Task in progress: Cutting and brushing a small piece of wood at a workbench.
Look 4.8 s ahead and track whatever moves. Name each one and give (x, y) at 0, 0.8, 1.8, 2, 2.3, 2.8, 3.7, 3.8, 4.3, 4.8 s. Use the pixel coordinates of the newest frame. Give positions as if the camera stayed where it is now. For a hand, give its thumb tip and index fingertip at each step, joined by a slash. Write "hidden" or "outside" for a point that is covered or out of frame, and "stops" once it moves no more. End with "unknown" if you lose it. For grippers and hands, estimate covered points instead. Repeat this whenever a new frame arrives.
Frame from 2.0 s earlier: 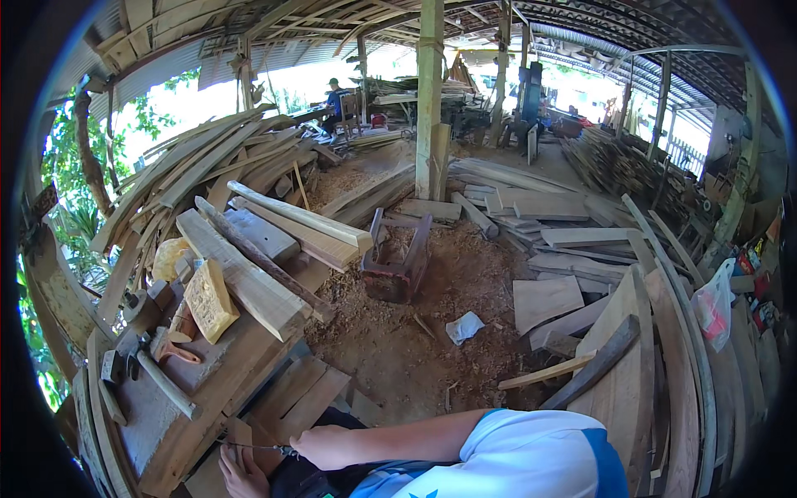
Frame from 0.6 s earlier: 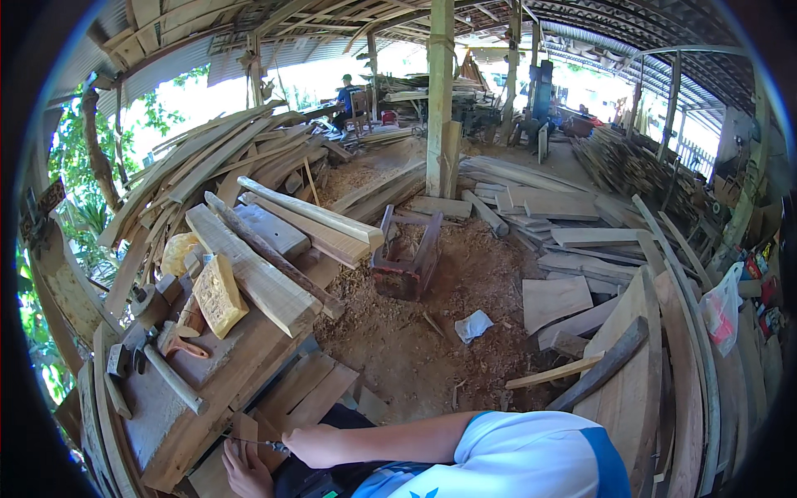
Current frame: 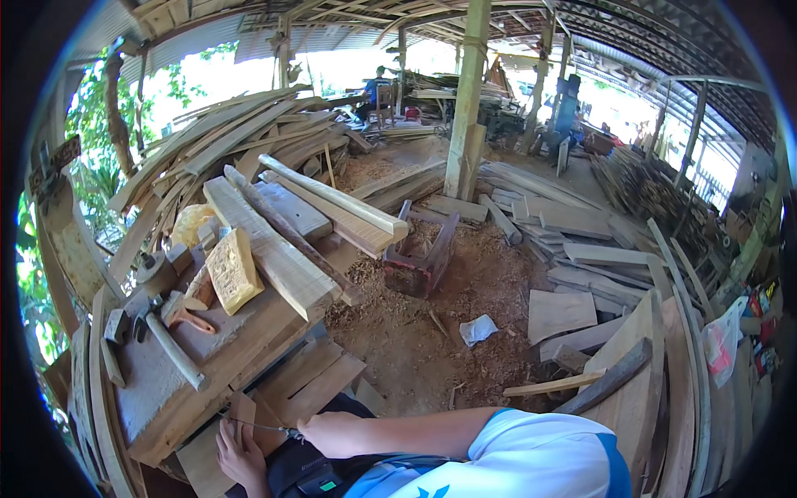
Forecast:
right hand: (313, 440)/(309, 430) (311, 437)/(312, 429) (325, 437)/(328, 427) (319, 438)/(323, 428) (319, 440)/(316, 428) (309, 438)/(314, 429) (322, 429)/(332, 421) (319, 428)/(329, 420) (315, 432)/(324, 423) (323, 435)/(321, 428)

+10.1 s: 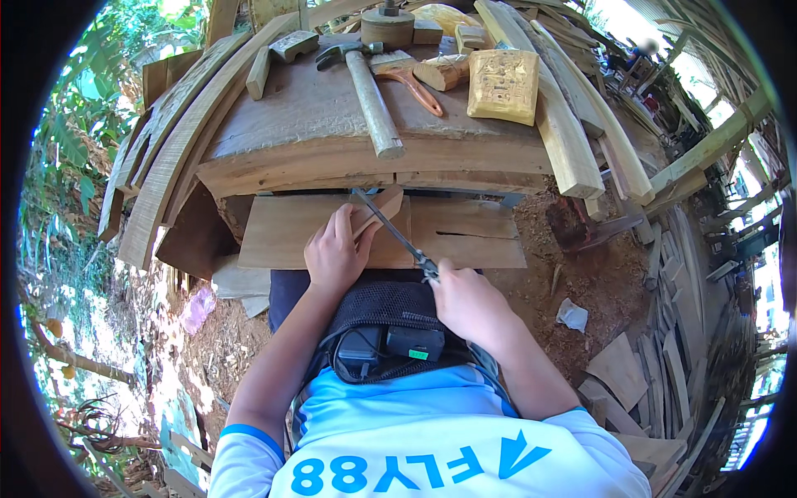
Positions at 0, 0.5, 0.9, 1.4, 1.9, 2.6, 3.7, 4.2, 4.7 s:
small hand saw with black wrapped handle: (420, 256) (427, 254) (428, 255) (420, 246) (432, 258) (422, 248) (436, 263) (424, 253) (433, 254)

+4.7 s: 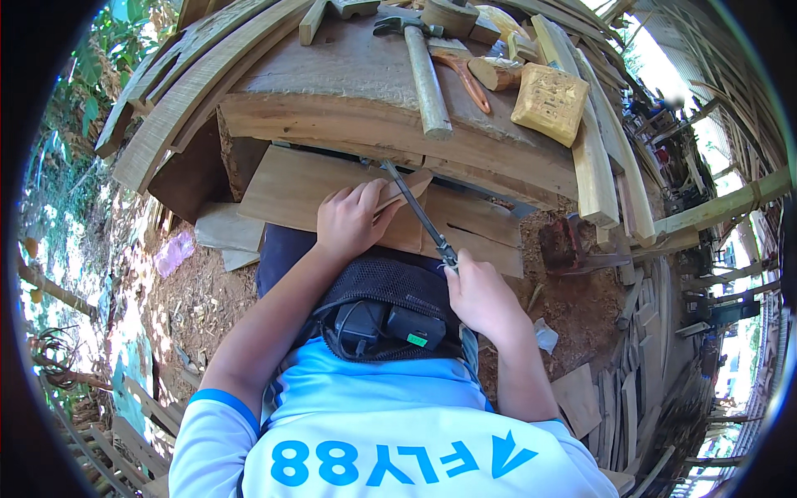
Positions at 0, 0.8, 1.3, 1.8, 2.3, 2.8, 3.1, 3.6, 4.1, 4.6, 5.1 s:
small hand saw with black wrapped handle: (442, 244) (441, 253) (431, 242) (431, 235) (515, 239) (481, 56) (451, 53) (421, 47) stops
paintbrush with orange handle: (460, 65) (460, 65) (460, 65) (460, 65) (460, 65) (460, 65) (460, 64) (459, 63) (485, 81) (484, 223) (450, 237)
small piece of wood: (402, 190) (403, 191) (402, 190) (402, 191) (403, 190) (402, 192) (404, 191) (403, 190) (404, 191) (406, 201) (385, 214)
left hand: (396, 204)/(383, 187) (396, 205)/(383, 186) (396, 204)/(383, 186) (395, 204)/(382, 186) (394, 204)/(383, 187) (393, 206)/(381, 186) (393, 207)/(381, 187) (396, 205)/(383, 187) (397, 204)/(384, 187) (399, 215)/(390, 194) (395, 222)/(393, 198)
right hand: (447, 271)/(461, 275) (447, 279)/(460, 283) (440, 271)/(453, 274) (437, 270)/(449, 271) (513, 288)/(520, 259) (486, 98)/(499, 68) (452, 72)/(468, 56) (468, 85)/(476, 74) (522, 108)/(518, 96) (513, 242)/(514, 234) (482, 242)/(486, 233)

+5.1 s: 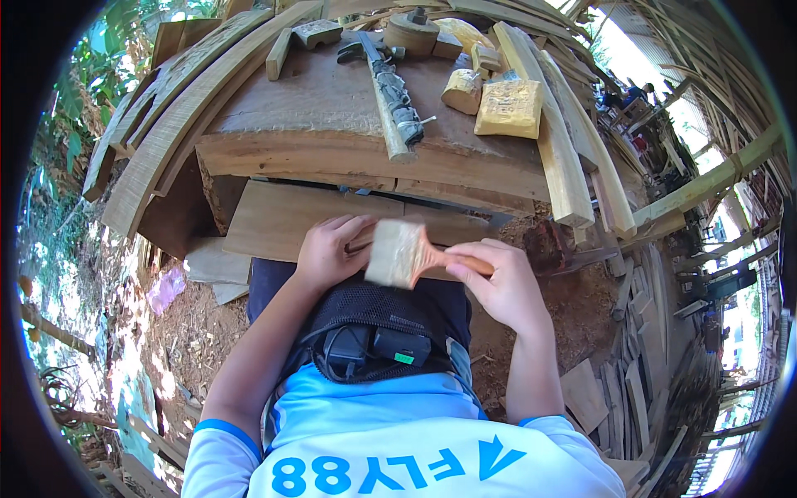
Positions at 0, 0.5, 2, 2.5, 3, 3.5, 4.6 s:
paintbrush with orange handle: (427, 255) (334, 276) (415, 205) (433, 208) (435, 221) (434, 213) (430, 215)
left hand: (374, 245)/(370, 222) (357, 240)/(359, 215) (356, 238)/(350, 216) (368, 247)/(364, 222) (370, 248)/(366, 223) (370, 250)/(365, 223) (357, 244)/(353, 220)
right hand: (459, 257)/(462, 248) (355, 258)/(360, 261) (423, 196)/(423, 212) (437, 202)/(439, 200) (443, 209)/(443, 212) (441, 203)/(442, 202) (422, 210)/(432, 209)

